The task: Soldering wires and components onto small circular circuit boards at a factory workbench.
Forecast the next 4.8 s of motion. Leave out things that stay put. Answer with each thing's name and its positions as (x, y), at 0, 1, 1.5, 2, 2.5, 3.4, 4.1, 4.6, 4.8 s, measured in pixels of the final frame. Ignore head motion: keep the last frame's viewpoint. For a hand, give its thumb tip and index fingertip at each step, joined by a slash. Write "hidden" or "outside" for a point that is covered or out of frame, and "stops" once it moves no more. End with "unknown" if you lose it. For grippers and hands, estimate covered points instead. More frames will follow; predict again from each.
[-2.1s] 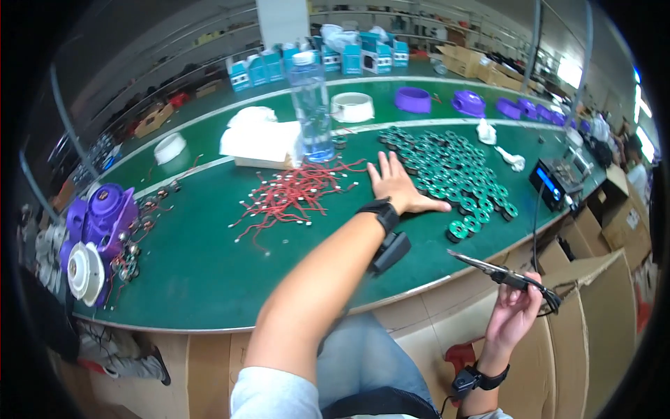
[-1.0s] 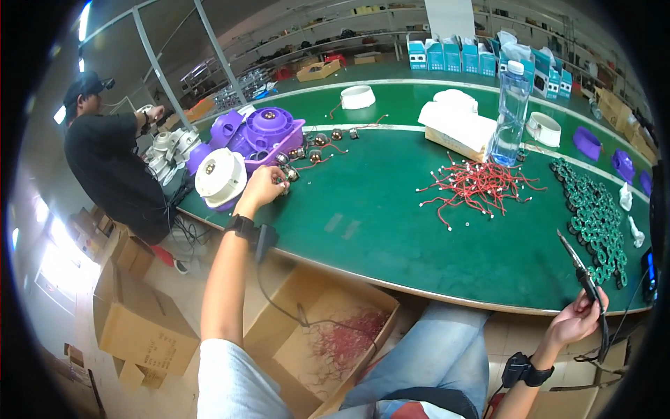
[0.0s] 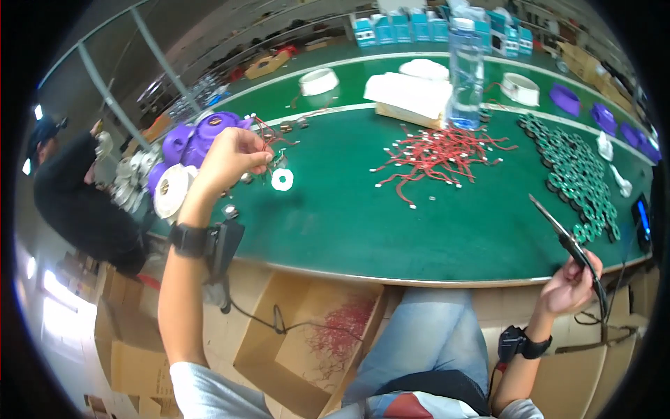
soldering iron: (571, 244) (580, 278) (592, 288) (595, 289) (576, 259) (548, 238) stops
round green circuit board: (282, 179) (505, 198) stops
red and black wire with white plug: hidden (530, 184) (535, 183) (534, 184) (497, 177) (512, 178) stops
left hand: (266, 159)/(266, 157) (466, 176)/(459, 175) (528, 177)/(528, 166) (531, 176)/(523, 170) (496, 160)/(488, 158) (514, 169)/(505, 165) (516, 168)/(508, 159) stops
right hand: (588, 269)/(590, 252) (597, 302)/(596, 288) (609, 311)/(606, 301) (612, 312)/(609, 302) (600, 278)/(597, 267) (570, 251)/(569, 240) stops

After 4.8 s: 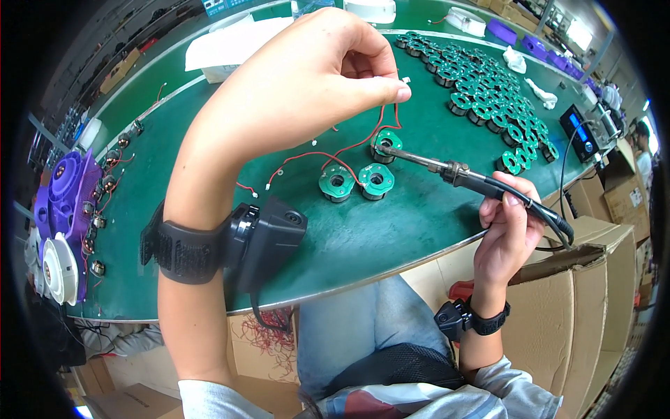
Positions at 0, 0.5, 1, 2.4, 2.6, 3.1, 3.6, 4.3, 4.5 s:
soldering iron: (469, 179) (480, 178) (469, 178) (525, 187) (535, 186) (544, 184) (517, 176) (543, 186) (552, 190)
round green circuit board: (337, 182) (337, 182) (337, 182) (337, 182) (337, 182) (357, 165) (379, 147) (392, 149) (424, 157)
left hand: (408, 95)/(391, 85) (407, 90)/(387, 84) (403, 88)/(382, 79) (311, 8)/(305, 16) (394, 86)/(356, 80) (438, 66)/(439, 79) (394, 58)/(381, 57) (432, 61)/(439, 82) (455, 66)/(471, 88)
right hand: (509, 192)/(499, 176) (522, 194)/(509, 178) (510, 193)/(500, 177) (562, 221)/(548, 205) (569, 221)/(554, 205) (575, 214)/(559, 215) (556, 202)/(543, 186) (572, 214)/(562, 195) (576, 217)/(567, 201)

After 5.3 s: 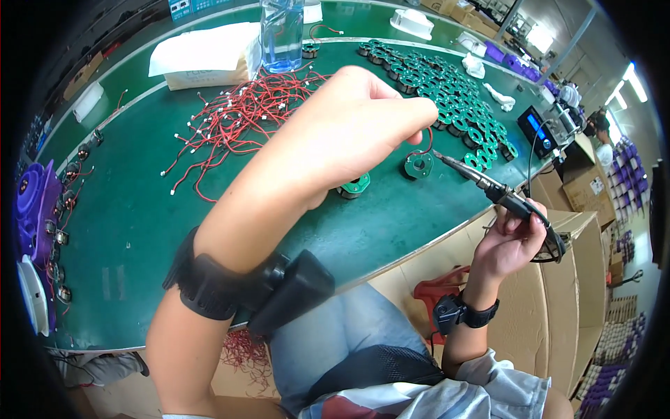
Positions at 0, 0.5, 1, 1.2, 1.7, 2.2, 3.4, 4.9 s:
soldering iron: (504, 197) (503, 198) (508, 198) (515, 201) (532, 225) (517, 223) (483, 203) (483, 203)
round green circuit board: (418, 166) (423, 163) (426, 162) (426, 162) (423, 164) (431, 168) (421, 170) (421, 170)
red and black wire with white plug: (430, 137) (429, 135) (466, 139) (466, 139) (466, 139) (427, 141) (432, 127) (433, 129)
left hand: (421, 120)/(398, 146) (400, 120)/(371, 133) (406, 103)/(397, 97) (416, 106)/(413, 101) (410, 173)/(433, 143) (453, 137)/(438, 131) (434, 103)/(428, 97) (430, 97)/(426, 93)
right hand: (537, 218)/(528, 202) (533, 218)/(524, 204) (539, 220)/(530, 206) (543, 223)/(535, 208) (561, 244)/(555, 233) (549, 236)/(541, 228) (521, 215)/(513, 203) (519, 216)/(512, 205)

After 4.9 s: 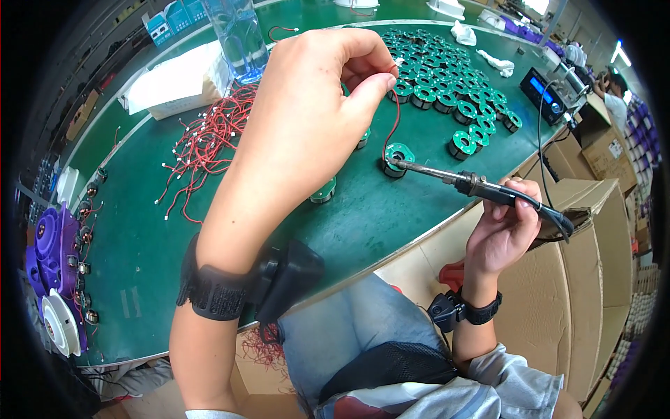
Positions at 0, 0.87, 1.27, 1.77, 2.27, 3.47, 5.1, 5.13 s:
soldering iron: (479, 188) (480, 187) (493, 185) (486, 188) (519, 197) (487, 203) (452, 205) (452, 205)
round green circuit board: (322, 190) (322, 190) (322, 190) (322, 190) (322, 190) (352, 187) stops
red and black wire with white plug: (398, 113) (395, 112) (394, 111) (397, 68) (239, 36) hidden hidden hidden
red and black wire with white plug: hidden hidden hidden hidden (307, 130) (292, 178) stops
right hand: (524, 199)/(514, 186) (524, 198)/(514, 187) (535, 202)/(524, 187) (532, 200)/(522, 187) (559, 216)/(550, 198) (537, 212)/(526, 199) (511, 210)/(496, 197) (511, 211)/(496, 198)

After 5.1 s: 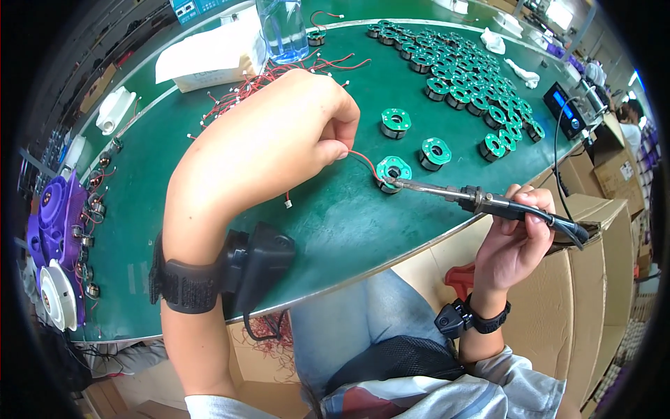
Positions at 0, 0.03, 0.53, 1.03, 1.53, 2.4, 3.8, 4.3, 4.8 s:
soldering iron: (484, 202) (484, 202) (484, 203) (484, 201) (482, 200) (533, 197) hidden hidden hidden
red and black wire with white plug: (343, 152) (343, 152) (342, 152) (341, 155) (342, 154) (297, 122) hidden hidden hidden
bunch of wired round circuit boards: hidden hidden hidden hidden hidden hidden (97, 286) (92, 230) (86, 237)
left hand: (337, 146)/(329, 143) (336, 145)/(329, 143) (337, 146)/(329, 143) (332, 148)/(331, 144) (332, 145)/(332, 140) (289, 124)/(292, 107) (84, 283)/(70, 281) (88, 240)/(84, 237) (76, 231)/(75, 236)
right hand: (537, 212)/(524, 199) (537, 213)/(524, 200) (537, 213)/(526, 199) (538, 213)/(524, 196) (535, 213)/(523, 197) (573, 221)/(561, 200) unknown

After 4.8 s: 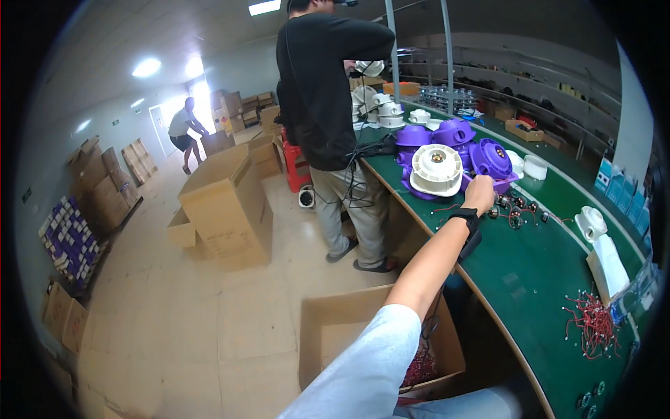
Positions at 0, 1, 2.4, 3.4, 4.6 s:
bunch of wired round circuit boards: (494, 206) (585, 392) hidden (597, 373) (596, 385)
left hand: (492, 193)/(487, 191) (601, 374)/(602, 367) unknown

